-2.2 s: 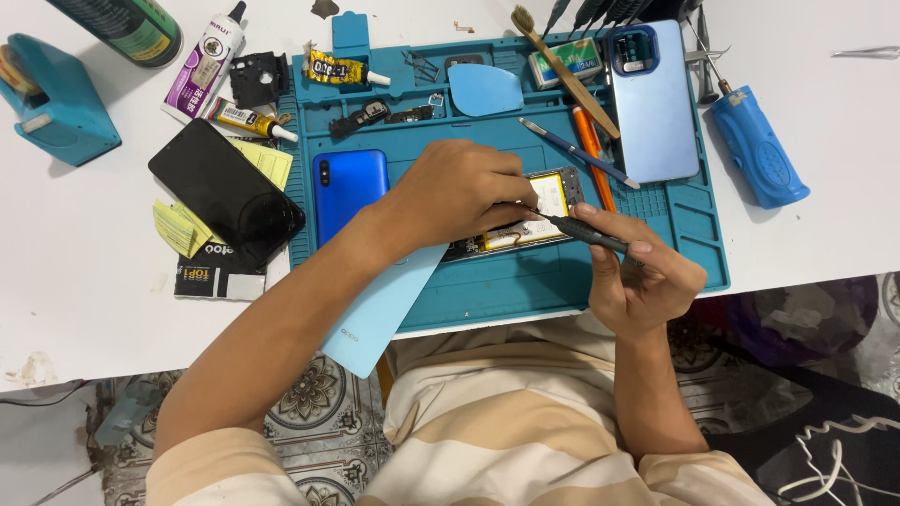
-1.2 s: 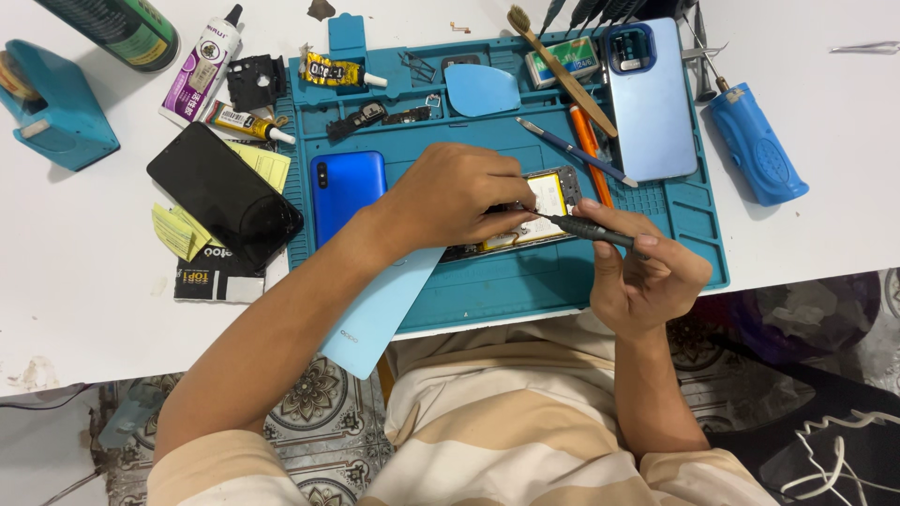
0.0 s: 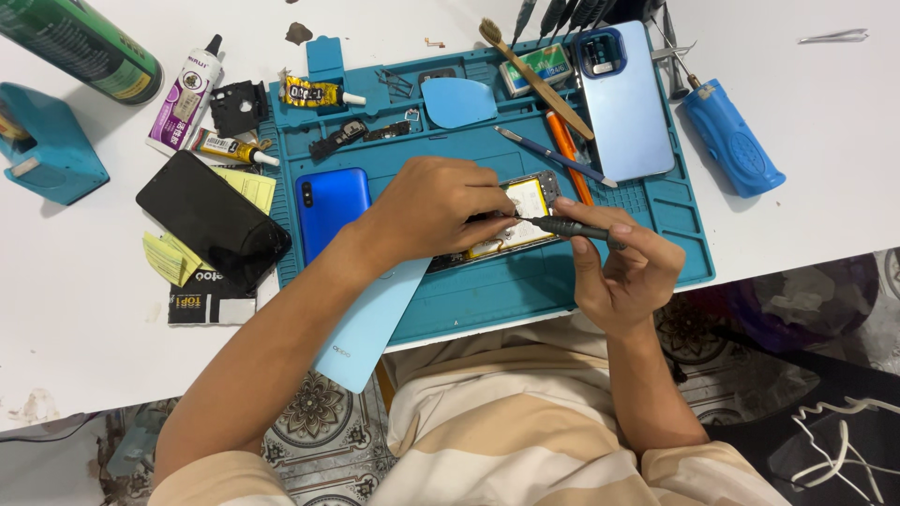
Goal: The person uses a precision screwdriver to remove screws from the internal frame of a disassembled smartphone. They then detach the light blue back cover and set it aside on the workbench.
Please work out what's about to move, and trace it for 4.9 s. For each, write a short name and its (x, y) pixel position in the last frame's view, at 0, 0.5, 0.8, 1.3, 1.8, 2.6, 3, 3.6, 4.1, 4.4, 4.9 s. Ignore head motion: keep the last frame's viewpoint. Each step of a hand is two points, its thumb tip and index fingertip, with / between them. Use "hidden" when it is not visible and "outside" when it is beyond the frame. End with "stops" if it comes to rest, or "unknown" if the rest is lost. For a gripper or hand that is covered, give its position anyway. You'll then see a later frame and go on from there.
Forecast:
dark grey precision screwdriver: (571, 228) (591, 210) (586, 211) (579, 207) (570, 190) (580, 189) (578, 191) (583, 193) (587, 196) (587, 214) (576, 221)
left hand: (512, 226)/(503, 214) (511, 228)/(502, 214) (511, 228)/(501, 215) (489, 165)/(472, 168) (459, 143)/(446, 151) (451, 189)/(444, 180) (474, 165)/(451, 161) (504, 196)/(490, 186) (504, 199)/(494, 188) (510, 202)/(497, 191) (507, 184)/(495, 192)
right hand: (576, 236)/(618, 225) (590, 210)/(626, 209) (586, 212)/(613, 209) (587, 209)/(612, 201) (562, 214)/(585, 185) (579, 204)/(603, 171) (572, 204)/(601, 172) (573, 201)/(611, 175) (574, 206)/(615, 187) (585, 220)/(649, 219) (594, 232)/(647, 235)

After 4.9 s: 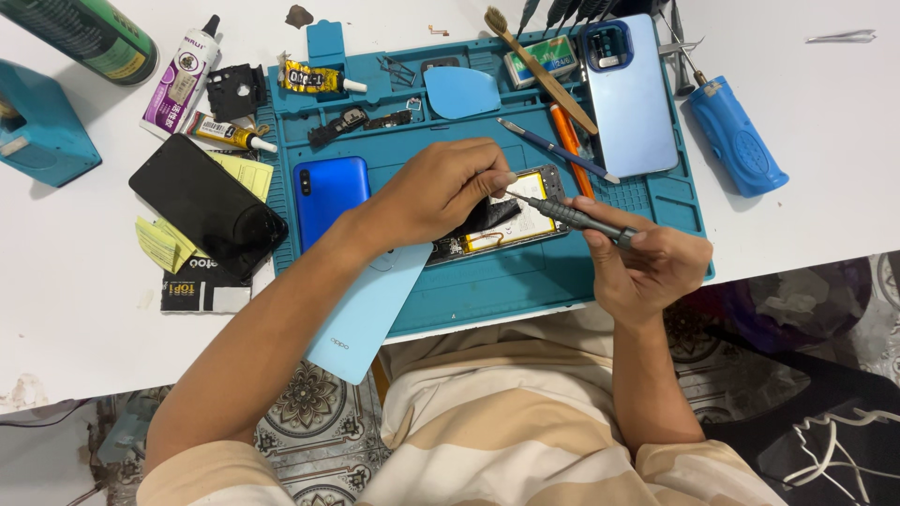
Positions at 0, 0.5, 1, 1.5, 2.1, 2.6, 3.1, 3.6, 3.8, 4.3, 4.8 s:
dark grey precision screwdriver: (577, 218) (575, 214) (577, 215) (601, 208) (598, 190) (604, 195) (604, 194) (590, 177) stops
left hand: (508, 178)/(496, 186) (510, 178)/(500, 184) (513, 184)/(502, 185) (517, 192)/(517, 168) (521, 197)/(521, 174) (520, 201)/(518, 187) (521, 202)/(516, 190) stops
right hand: (595, 230)/(648, 234) (595, 225)/(647, 231) (593, 228)/(645, 232) (611, 211)/(665, 221) (604, 195)/(637, 196) (613, 198)/(647, 197) (611, 195)/(641, 190) (589, 191)/(618, 162) (584, 191)/(619, 153) (585, 190)/(616, 158) (586, 196)/(614, 170)

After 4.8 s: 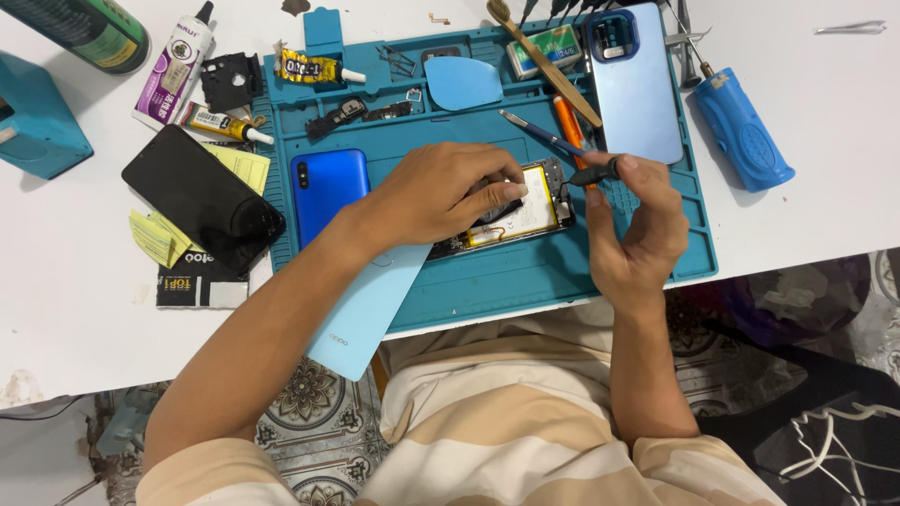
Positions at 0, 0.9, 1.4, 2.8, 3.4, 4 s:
dark grey precision screwdriver: (592, 174) (591, 178) (619, 180) (602, 167) (563, 186) (595, 177)
opened smartphone with exposed battery: (501, 211) (501, 211) (501, 211) hidden (516, 235) (525, 224)
light blue OPPO back cover: (368, 308) (368, 308) (388, 280) (535, 193) (522, 199) (547, 187)
left hand: (522, 195)/(513, 187) (518, 173)/(515, 165) (405, 272)/(408, 193) (517, 248)/(481, 167) (502, 256)/(475, 180) (556, 246)/(486, 119)
right hand: (590, 188)/(620, 162) (589, 186)/(621, 163) (608, 188)/(653, 167) (543, 234)/(565, 174) (534, 244)/(556, 205) (584, 213)/(576, 183)

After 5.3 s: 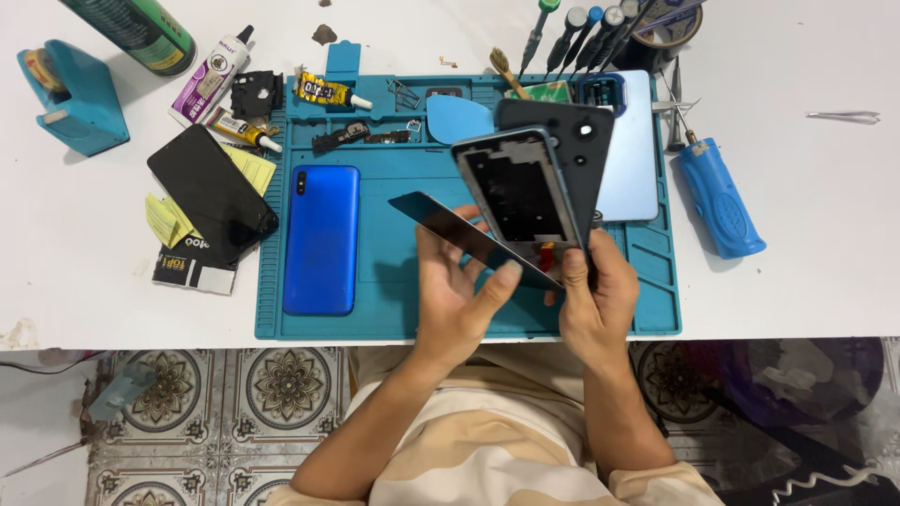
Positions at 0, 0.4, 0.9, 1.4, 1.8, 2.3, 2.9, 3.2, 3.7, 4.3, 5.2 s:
dark grey precision screwdriver: (596, 219) (558, 224) (600, 236) (634, 295) (578, 276) (522, 303) (529, 273) (580, 255) (563, 296) (549, 300) (543, 306)
opened smartphone with exposed battery: (520, 200) (479, 223) (475, 226) (473, 226) (470, 227) (436, 262) (426, 281) (427, 264) (402, 262) (414, 252) (417, 264)
light blue OPPO back cover: (570, 152) (512, 169) (492, 159) (477, 156) (470, 159) (443, 252) (433, 213) (513, 170) (504, 184) stops
left hand: (507, 269)/(464, 211) (501, 262)/(462, 213) (480, 256)/(448, 215) (485, 259)/(448, 211) (480, 258)/(444, 213) (460, 256)/(430, 208) (359, 249)/(435, 196) (346, 250)/(426, 194) (410, 253)/(372, 206) (405, 238)/(395, 198) (341, 320)/(404, 204)
right hand: (569, 249)/(554, 235) (526, 252)/(520, 237) (561, 229)/(597, 182) (695, 309)/(613, 261) (559, 287)/(552, 234) (483, 322)/(488, 284) (475, 288)/(499, 235) (526, 251)/(557, 219) (539, 278)/(539, 263) (537, 301)/(525, 279) (534, 310)/(523, 294)

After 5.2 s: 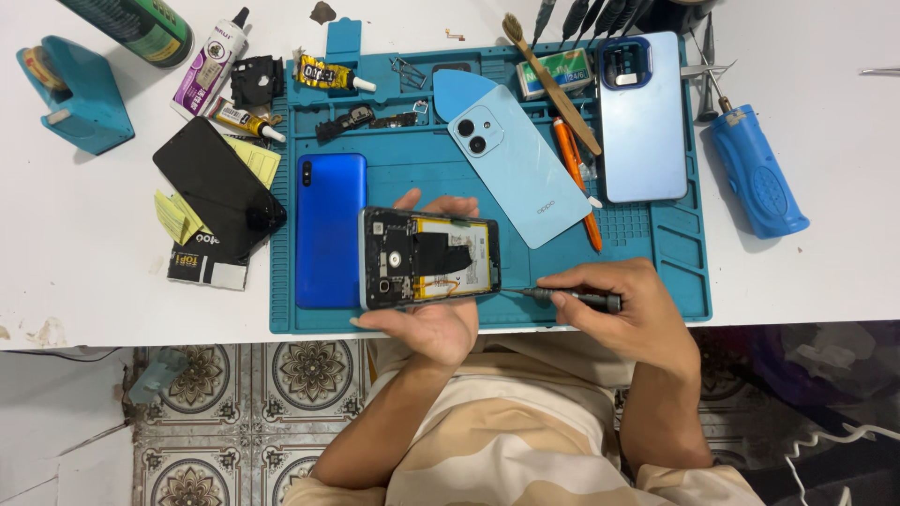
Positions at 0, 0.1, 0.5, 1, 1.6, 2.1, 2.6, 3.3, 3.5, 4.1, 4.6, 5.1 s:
left hand: (353, 322)/(414, 194) (356, 317)/(422, 191) (357, 316)/(432, 197) (370, 320)/(433, 201) (386, 323)/(437, 200) (390, 321)/(439, 200) stops
right hand: (556, 300)/(544, 283) (554, 299)/(544, 282) (552, 273)/(545, 271) (545, 306)/(540, 284) (563, 302)/(561, 244) (562, 306)/(573, 248) (557, 304)/(561, 281) (558, 305)/(561, 276) (557, 301)/(560, 268) (557, 302)/(558, 277) (557, 304)/(558, 281) (554, 320)/(564, 255)

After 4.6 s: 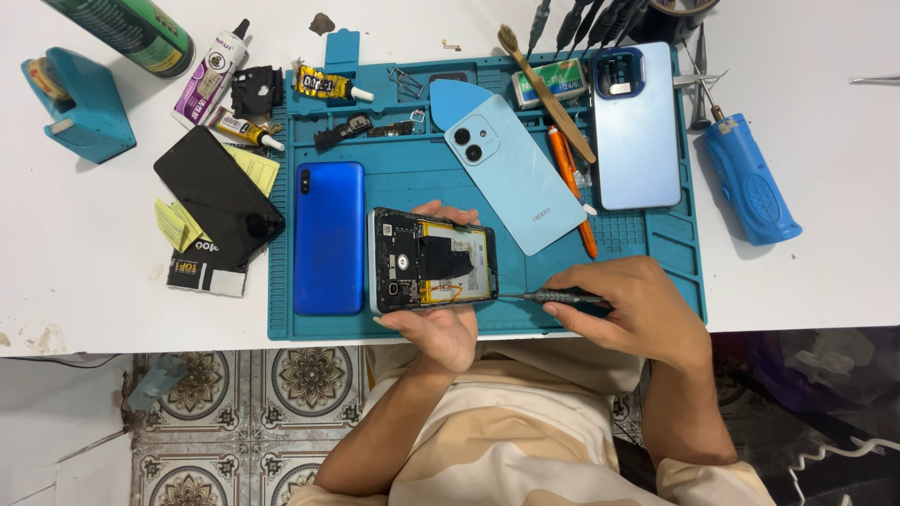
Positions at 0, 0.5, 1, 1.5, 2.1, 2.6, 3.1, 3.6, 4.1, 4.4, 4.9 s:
dark grey precision screwdriver: (560, 297) (561, 297) (561, 297) (564, 295) (579, 266) (596, 265) (550, 309) (546, 305) stops
opened smartphone with exposed battery: (433, 260) (435, 260) (434, 262) (433, 263) (446, 274) (439, 268) (415, 268) (423, 272) (428, 271) stops
left hand: (378, 322)/(429, 210) (380, 324)/(431, 206) (377, 324)/(431, 207) (372, 323)/(431, 210) (335, 288)/(469, 239) (342, 291)/(450, 216) (339, 326)/(404, 221) (365, 340)/(398, 216) (377, 339)/(417, 223) (378, 339)/(413, 217) (376, 337)/(421, 219)
right hand: (551, 312)/(551, 288) (548, 328)/(557, 263) (564, 315)/(557, 260) (555, 308)/(556, 285) (562, 274)/(575, 259) (579, 269)/(589, 253) (545, 326)/(545, 299) (537, 314)/(545, 299) (533, 321)/(540, 301) stops

